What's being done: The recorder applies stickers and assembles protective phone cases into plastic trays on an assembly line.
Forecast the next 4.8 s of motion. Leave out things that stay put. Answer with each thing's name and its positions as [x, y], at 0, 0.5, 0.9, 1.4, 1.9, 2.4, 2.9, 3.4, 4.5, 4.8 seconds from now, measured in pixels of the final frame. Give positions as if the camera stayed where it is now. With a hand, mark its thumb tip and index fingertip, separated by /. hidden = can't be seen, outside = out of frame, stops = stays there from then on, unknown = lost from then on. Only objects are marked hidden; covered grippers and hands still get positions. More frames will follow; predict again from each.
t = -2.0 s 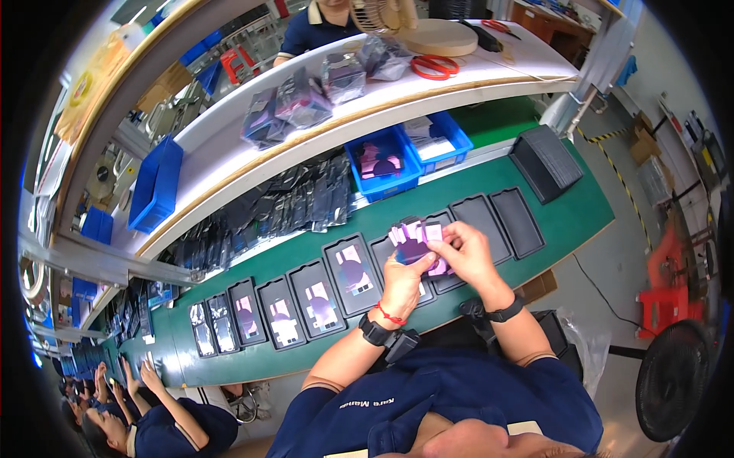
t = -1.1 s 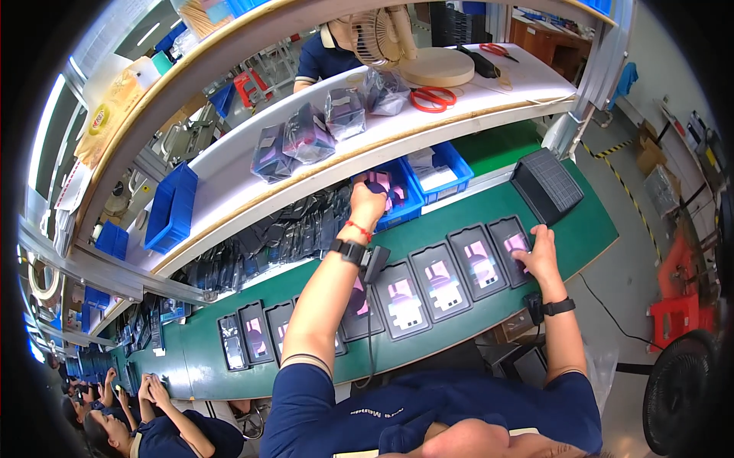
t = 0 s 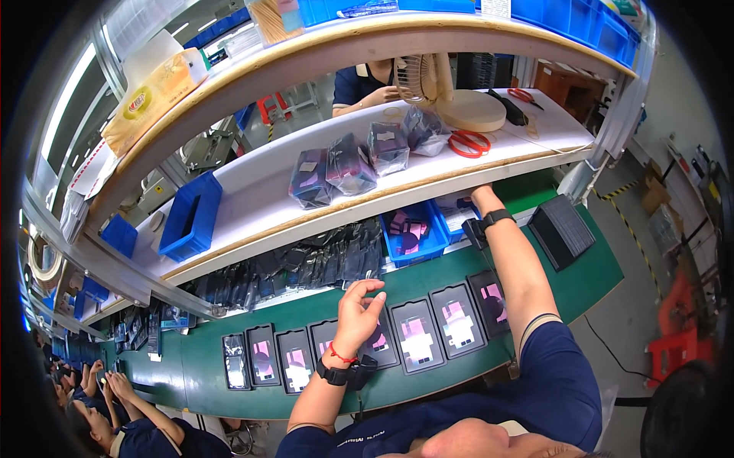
stack of white cards: [461, 212] [382, 320] [314, 359] [265, 392] [274, 378] [271, 383] [286, 375] [286, 372] [336, 350] [353, 343]
white card: hidden hidden hidden hidden hidden hidden hidden [345, 362] [331, 362] [327, 362]
left hand: [383, 297]/[381, 285] [385, 322]/[393, 305] [309, 361]/[317, 348] [277, 387]/[271, 379] [276, 377]/[279, 366] [278, 384]/[271, 374] [294, 378]/[288, 366] [291, 374]/[282, 365] [341, 351]/[341, 338] [369, 346]/[364, 332]
right hand: [452, 168]/[456, 161] [392, 308]/[389, 303] [334, 343]/[327, 333] [272, 364]/[275, 354] [289, 362]/[289, 360] [298, 364]/[299, 358] [306, 364]/[300, 355] [330, 359]/[326, 350] [378, 331]/[384, 321] [379, 336]/[382, 338]

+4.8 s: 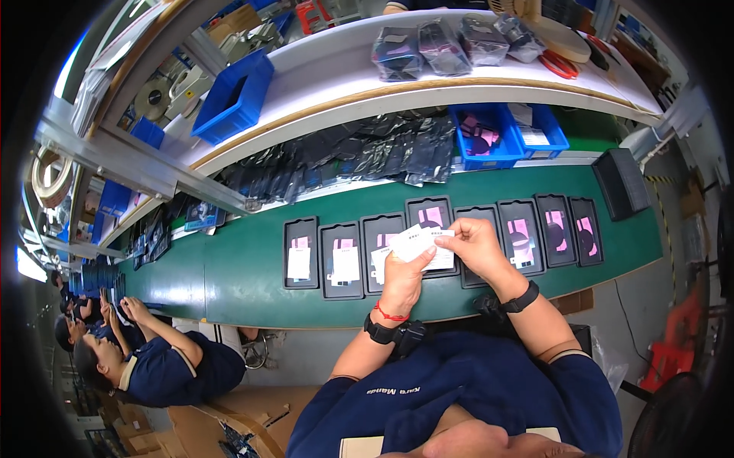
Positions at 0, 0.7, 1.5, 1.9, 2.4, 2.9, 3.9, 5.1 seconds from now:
stack of white cards: [413, 243] [465, 234] [503, 231] [501, 221] [531, 137] stops
black plastic tray: [586, 231] [586, 231] [586, 231] [586, 231] [573, 232] [557, 228] [561, 223] [561, 223]
shiny anti-static bag: hidden hidden hidden hidden hidden hidden [312, 167] [277, 256]
shiny anti-static bag: hidden hidden hidden hidden hidden hidden [335, 164] [287, 250]
white card: [438, 239] [461, 264] stops
white card: hidden hidden hidden [585, 233] [570, 244] [558, 240] hidden [565, 240]
left hand: [429, 249]/[425, 233] [475, 242]/[475, 228] [511, 244]/[510, 229] [507, 222]/[511, 217] [519, 131]/[510, 131] [497, 172]/[492, 168] [300, 167]/[308, 159] [279, 274]/[281, 252]
right hand: [440, 240]/[443, 243] [517, 230]/[517, 235] [563, 218]/[570, 220] [591, 229]/[590, 233] [575, 238]/[590, 223] [565, 235]/[578, 219] [365, 165]/[363, 157] [323, 268]/[317, 254]

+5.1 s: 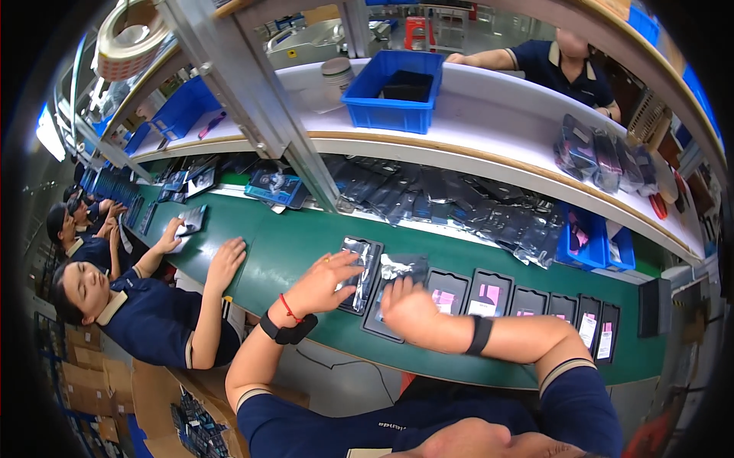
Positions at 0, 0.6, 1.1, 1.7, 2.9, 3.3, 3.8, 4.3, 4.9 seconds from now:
black plastic tray: [445, 295] [445, 295] [445, 295] [418, 300] [434, 298] [434, 298] [434, 298] [415, 293] [329, 278]
black plastic tray: [487, 298] [487, 298] [487, 298] [487, 298] [487, 298] [487, 298] [487, 298] [437, 301] [370, 276]
black plastic tray: [526, 305] [526, 305] [526, 305] [526, 305] [526, 305] [526, 305] [526, 305] [475, 312] [404, 298]
black plastic tray: [561, 309] [561, 309] [561, 309] [561, 309] [561, 309] [561, 309] [561, 309] [508, 320] [446, 299]
shiny anti-static bag: [399, 281] [401, 296] stops
shiny anti-static bag: hidden [456, 194] [459, 294] [427, 293] [436, 295] [436, 295] [436, 295] [417, 288] [328, 275]
shiny anti-static bag: hidden hidden [455, 201] [464, 207] [492, 311] [492, 311] [492, 311] [448, 298] [370, 273]
shiny anti-static bag: hidden hidden hidden hidden [425, 203] [512, 282] [534, 312] [485, 312] [409, 300]
shiny anti-static bag: hidden hidden hidden hidden hidden [441, 200] [571, 289] [519, 316] [446, 297]
left hand: [353, 292]/[364, 270] [437, 205]/[445, 179] [430, 319]/[450, 293] [427, 348]/[426, 300] [434, 183]/[433, 169] [483, 316]/[502, 292] [529, 373]/[531, 321] [446, 321]/[421, 279] [427, 264]/[439, 222]
right hand: [400, 303]/[400, 286] [473, 232]/[474, 225] [468, 210]/[453, 186] [470, 200]/[472, 193] [443, 228]/[454, 201] [452, 209]/[446, 202] [574, 314]/[566, 298] [510, 363]/[503, 334] [593, 345]/[607, 319]

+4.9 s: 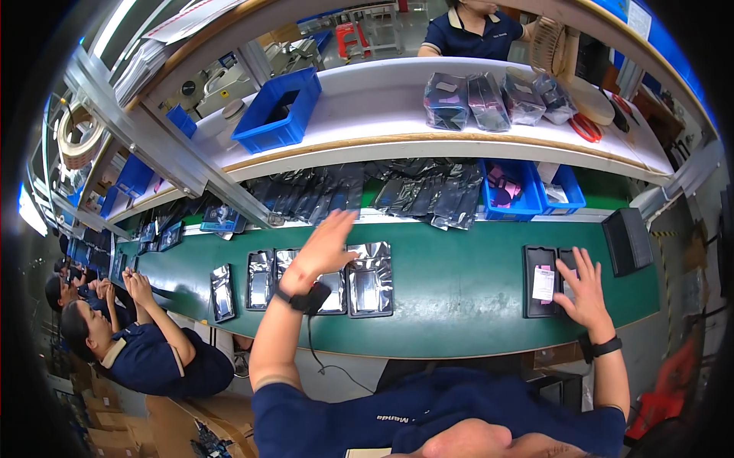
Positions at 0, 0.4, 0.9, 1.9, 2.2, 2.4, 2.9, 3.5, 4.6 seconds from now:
black plastic tray: [287, 269] [287, 269] [287, 269] [287, 269] [287, 269] [287, 269] [287, 269] [275, 274] [212, 283]
black plastic tray: [330, 286] [330, 286] [330, 286] [330, 286] [330, 286] [330, 286] [330, 286] [306, 278] [232, 281]
black plastic tray: [370, 281] [370, 281] [370, 281] [370, 281] [370, 281] [370, 281] [370, 281] [344, 280] [258, 277]
black plastic tray: [541, 282] [486, 279] [417, 275] [421, 273] [421, 273] [421, 273] [421, 273] [383, 276] [288, 271]
black plastic tray: [571, 275] [526, 274] [461, 275] [466, 276] [466, 276] [466, 276] [466, 276] [426, 273] hidden
shiny anti-static bag: [287, 267] [287, 267] [287, 267] [287, 267] [287, 267] [287, 267] [287, 267] [275, 270] [212, 281]
shiny anti-static bag: [330, 286] [330, 286] [330, 286] [330, 286] [330, 286] [330, 286] [330, 286] [306, 276] [232, 278]
shiny anti-static bag: [370, 277] [370, 277] [370, 277] [370, 277] [370, 277] [370, 277] [370, 277] [344, 278] [261, 272]
shiny anti-static bag: hidden [401, 199] [402, 198] [400, 194] [389, 189] [356, 200] [424, 264] [384, 272] [290, 266]
shiny anti-static bag: hidden hidden hidden hidden hidden [397, 192] [404, 202] [426, 266] hidden
stack of black trays: [626, 242] [626, 242] [626, 242] [626, 242] [626, 242] [626, 242] [626, 242] [626, 242] [611, 245]
white card: [544, 284] [489, 284] [421, 278] [426, 278] [426, 278] [426, 278] hidden hidden hidden
left hand: [353, 253]/[353, 213] [383, 216]/[397, 190] [387, 209]/[399, 183] [386, 205]/[401, 182] [369, 192]/[381, 181] [357, 232]/[365, 206] [445, 315]/[434, 277] [307, 291]/[273, 270] [466, 306]/[476, 282]
right hand: [555, 296]/[563, 265] [497, 324]/[496, 287] [448, 301]/[449, 254] [415, 202]/[422, 195] [411, 198]/[417, 191] [392, 200]/[397, 183] [428, 218]/[413, 206] [426, 316]/[413, 287] [624, 241]/[630, 251]

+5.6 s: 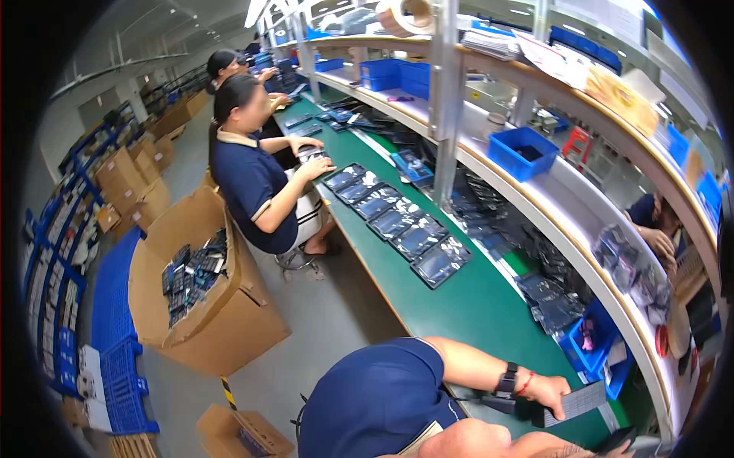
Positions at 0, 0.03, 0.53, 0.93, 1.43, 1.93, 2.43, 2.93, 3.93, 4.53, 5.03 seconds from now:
stack of black trays: [573, 403] [575, 398] [528, 346] [514, 336] [518, 348] [517, 360] [519, 369] [520, 382] hidden hidden hidden
small stack of black trays: hidden hidden hidden [560, 401] [560, 401] [560, 401] [560, 401] [560, 401] [582, 416] [579, 442] [573, 454]
black plastic tray: hidden hidden hidden hidden [522, 337] [464, 289] stops
black plastic tray: hidden hidden hidden hidden hidden hidden hidden hidden hidden [565, 420] [549, 418]
left hand: [559, 421]/[560, 412] [555, 415]/[554, 404] [526, 355]/[514, 345] [520, 337]/[514, 334] [515, 341]/[507, 342] [523, 360]/[511, 358] [527, 369]/[513, 369] [530, 381]/[517, 380] [519, 404]/[545, 382] [563, 427]/[558, 421] [564, 457]/[556, 453]
right hand: [628, 439]/[630, 446] [631, 435]/[632, 443] [532, 351]/[534, 363] [577, 424]/[579, 430] [525, 349]/[524, 360] [526, 356]/[523, 366] [533, 366]/[527, 372] [536, 381]/[529, 383] [575, 430]/[580, 432] [566, 452]/[566, 453] outside

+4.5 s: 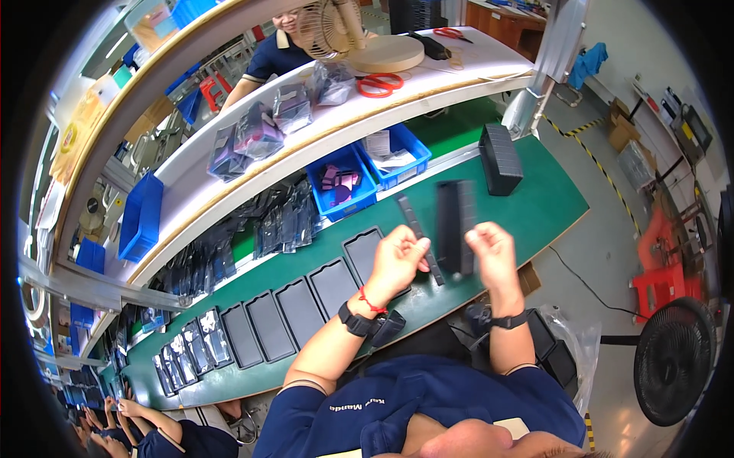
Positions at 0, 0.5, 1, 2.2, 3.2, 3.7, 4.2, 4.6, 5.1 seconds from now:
bunch of pink and black stickers: [341, 183] [341, 183] [341, 183] [341, 183] [341, 183] [348, 178] [347, 169] [286, 300] [244, 373]
small stack of black trays: [455, 227] [471, 231] [497, 232] hidden hidden hidden hidden hidden hidden
black plastic tray: [335, 287] [335, 287] [335, 287] [335, 287] [346, 314] [358, 317] stops
black plastic tray: hidden hidden hidden [538, 226] [517, 220] stops
black plastic tray: hidden hidden hidden [561, 206] [545, 207] stops
left hand: [428, 242]/[418, 247] [475, 234]/[465, 245] [501, 230]/[491, 244] [542, 249]/[539, 237] [362, 323]/[356, 299] [318, 348]/[299, 327] [298, 338]/[286, 326] [264, 306]/[287, 276] [248, 376]/[243, 357]
right hand: [468, 233]/[470, 234] [479, 237]/[479, 241] [505, 233]/[504, 238] [567, 218]/[576, 205] [367, 194]/[374, 183] [345, 173]/[339, 157] [353, 156]/[349, 144] [292, 294]/[281, 278] [238, 318]/[241, 314]

